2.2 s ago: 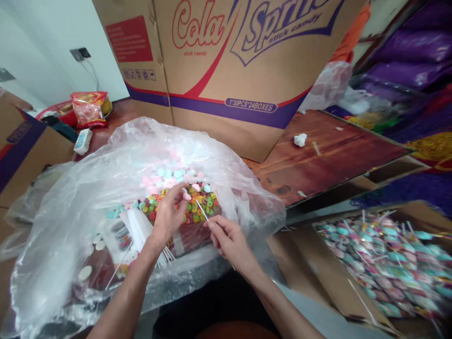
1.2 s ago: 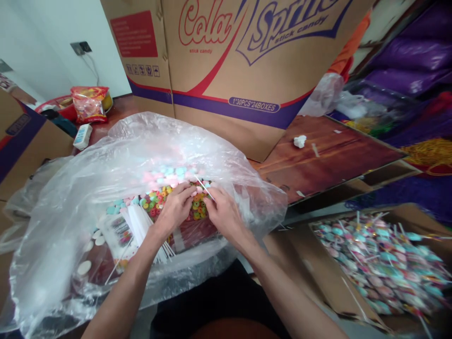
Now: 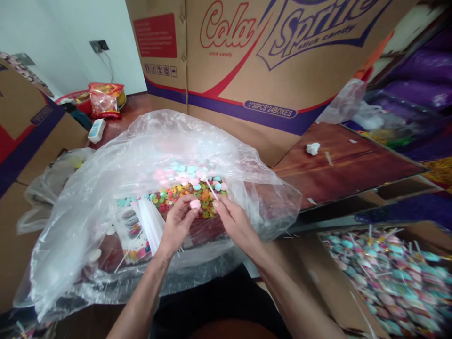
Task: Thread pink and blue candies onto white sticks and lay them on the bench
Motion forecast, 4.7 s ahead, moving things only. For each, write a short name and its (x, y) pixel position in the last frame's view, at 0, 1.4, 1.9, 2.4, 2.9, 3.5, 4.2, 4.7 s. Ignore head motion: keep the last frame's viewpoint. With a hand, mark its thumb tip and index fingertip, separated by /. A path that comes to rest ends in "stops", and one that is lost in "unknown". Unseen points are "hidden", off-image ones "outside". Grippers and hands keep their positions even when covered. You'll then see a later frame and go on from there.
white candy stick: (213, 192) (217, 216) (213, 217) (211, 220) (210, 221) (207, 223) (214, 211) (214, 212)
pink marshmallow candy: (195, 204) (217, 214) (211, 214) (208, 216) (207, 218) (204, 219) (214, 209) (212, 210)
orange ring candy: hidden hidden hidden (199, 205) (195, 205) (196, 212) (211, 203) (210, 205)
left hand: (199, 207)/(198, 201) (203, 199)/(206, 196) (200, 203)/(199, 200) (198, 210)/(201, 205) (192, 209)/(191, 200) (192, 209)/(192, 205) (194, 182)/(197, 177) (197, 186)/(202, 183)
right hand: (214, 202)/(210, 207) (220, 219)/(223, 234) (215, 222)/(217, 236) (215, 224)/(211, 232) (214, 224)/(213, 237) (211, 224)/(210, 237) (215, 212)/(216, 226) (214, 214)/(215, 229)

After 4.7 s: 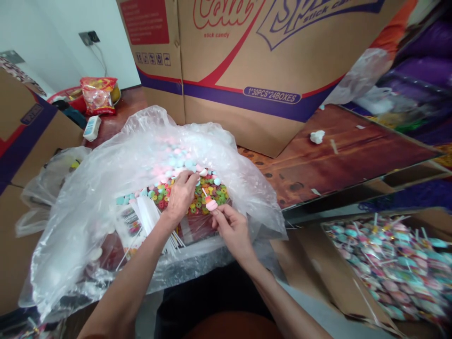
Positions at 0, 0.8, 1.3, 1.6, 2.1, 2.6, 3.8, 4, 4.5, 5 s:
white candy stick: (213, 207) (212, 206) (205, 213) (203, 215) (202, 218) (201, 218) (224, 208) (224, 212) stops
pink marshmallow candy: (211, 205) (210, 203) (203, 210) (201, 213) (200, 215) (198, 215) (224, 207) (223, 211) stops
blue marshmallow candy: hidden hidden (188, 192) (183, 196) (186, 199) (189, 202) (218, 198) (217, 201) (214, 205) (214, 205)
orange ring candy: (208, 200) (206, 198) (199, 204) (196, 207) (195, 211) (194, 209) hidden hidden hidden hidden
left hand: (195, 181)/(201, 178) (191, 182)/(202, 176) (192, 198)/(189, 190) (187, 198)/(185, 191) (189, 203)/(187, 193) (189, 205)/(191, 195) (203, 189)/(205, 186) (205, 192)/(209, 188) (199, 197)/(205, 192) (199, 189)/(206, 185)
right hand: (213, 209)/(215, 224) (213, 210)/(211, 218) (208, 216)/(207, 225) (206, 218)/(206, 229) (205, 220)/(208, 234) (203, 221)/(205, 232) (226, 214)/(225, 225) (227, 217)/(228, 229) (225, 221)/(224, 231) (226, 221)/(223, 230)

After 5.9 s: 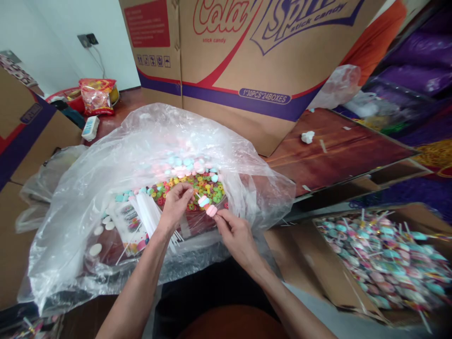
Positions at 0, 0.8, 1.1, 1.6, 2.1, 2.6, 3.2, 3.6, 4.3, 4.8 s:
white candy stick: (212, 212) (207, 213) (205, 215) (211, 208) (212, 208) (214, 209) (212, 209) (212, 210) (211, 211) (201, 218)
pink marshmallow candy: (211, 211) (207, 213) (204, 214) (211, 207) (211, 207) (213, 208) (212, 208) (212, 209) (211, 210) (201, 217)
blue marshmallow candy: (203, 202) (198, 204) (197, 206) (205, 198) (206, 198) (208, 198) (207, 199) (207, 199) (206, 200) (194, 208)
pale pink marshmallow candy: hidden hidden hidden hidden hidden hidden (192, 188) (192, 187) (194, 188) (183, 194)
left hand: (194, 189)/(194, 191) (193, 194)/(193, 191) (196, 198)/(192, 195) (182, 177)/(186, 174) (189, 176)/(195, 170) (192, 181)/(199, 178) (191, 184)/(195, 184) (193, 187)/(194, 187) (193, 190)/(195, 188) (181, 191)/(184, 190)
right hand: (217, 216)/(218, 228) (212, 217)/(211, 228) (209, 218)/(208, 229) (213, 209)/(215, 223) (215, 211)/(215, 223) (216, 212)/(218, 226) (214, 212)/(216, 226) (214, 213)/(216, 226) (213, 213)/(215, 226) (204, 222)/(204, 233)

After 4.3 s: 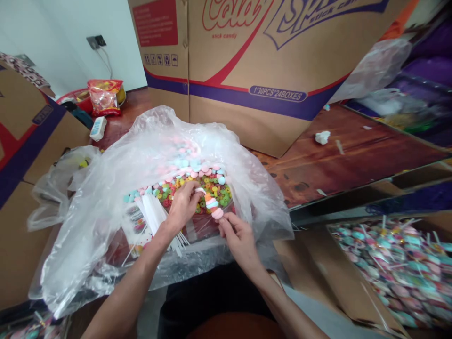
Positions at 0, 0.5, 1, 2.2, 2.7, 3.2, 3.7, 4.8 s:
white candy stick: (218, 215) (207, 222) (207, 222) (200, 222) (199, 220) (293, 213) hidden (308, 212)
pink marshmallow candy: (218, 214) (206, 221) (207, 222) (199, 221) (198, 219) (294, 213) hidden (287, 182)
blue marshmallow candy: (212, 203) (199, 212) (200, 213) (195, 212) (195, 211) (286, 198) hidden (282, 175)
pale pink marshmallow candy: (200, 190) (188, 196) (187, 199) (192, 202) (191, 202) (278, 183) hidden (276, 167)
left hand: (199, 193)/(201, 191) (186, 194)/(189, 192) (189, 201)/(188, 194) (190, 204)/(193, 199) (191, 205)/(192, 198) (158, 214)/(158, 208) (138, 225)/(141, 222) (170, 181)/(173, 187)
right hand: (220, 217)/(222, 231) (211, 226)/(210, 238) (211, 226)/(214, 240) (202, 225)/(205, 239) (201, 221)/(205, 235) (301, 224)/(292, 230) (295, 179)/(300, 185) (193, 226)/(190, 231)

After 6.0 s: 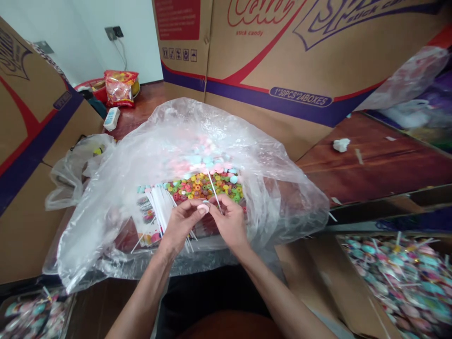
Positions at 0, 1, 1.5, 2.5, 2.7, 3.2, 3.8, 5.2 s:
white candy stick: (214, 192) (204, 218) (202, 219) (231, 213) (230, 213) (223, 214) (214, 219) (213, 206)
blue and pink marshmallow candy: (203, 207) (189, 203) (191, 204) (230, 210) (229, 211) (222, 212) (211, 216) (213, 204)
left hand: (208, 209)/(205, 206) (194, 206)/(190, 197) (194, 208)/(191, 199) (206, 205)/(212, 202) (209, 204)/(217, 203) (209, 204)/(204, 202) (205, 211)/(200, 203) (184, 177)/(185, 182)
right hand: (208, 202)/(209, 205) (210, 225)/(200, 221) (207, 224)/(198, 223) (232, 217)/(234, 230) (232, 217)/(234, 231) (228, 221)/(221, 223) (220, 223)/(212, 225) (215, 209)/(217, 222)

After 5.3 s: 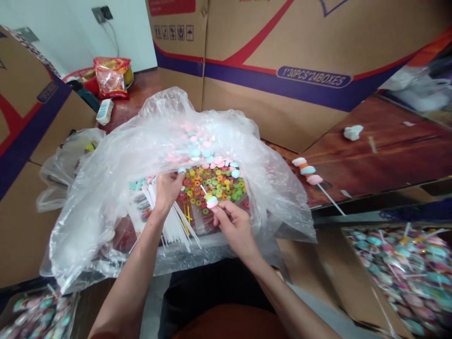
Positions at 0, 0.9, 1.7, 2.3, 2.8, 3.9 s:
white candy stick: (213, 203) (212, 206) (204, 219) (202, 218) (220, 205) (211, 208)
blue and pink marshmallow candy: (212, 202) (211, 205) (202, 217) (200, 216) (220, 203) (210, 206)
blue marshmallow candy: (180, 172) (183, 184) (184, 199) (193, 204) (215, 193) (203, 196)
yellow ring candy: (208, 197) (206, 199) (197, 211) (197, 210) (217, 198) (206, 201)
right hand: (214, 207)/(216, 221) (213, 210)/(213, 222) (208, 223)/(206, 233) (204, 222)/(205, 235) (218, 208)/(221, 222) (218, 215)/(209, 214)

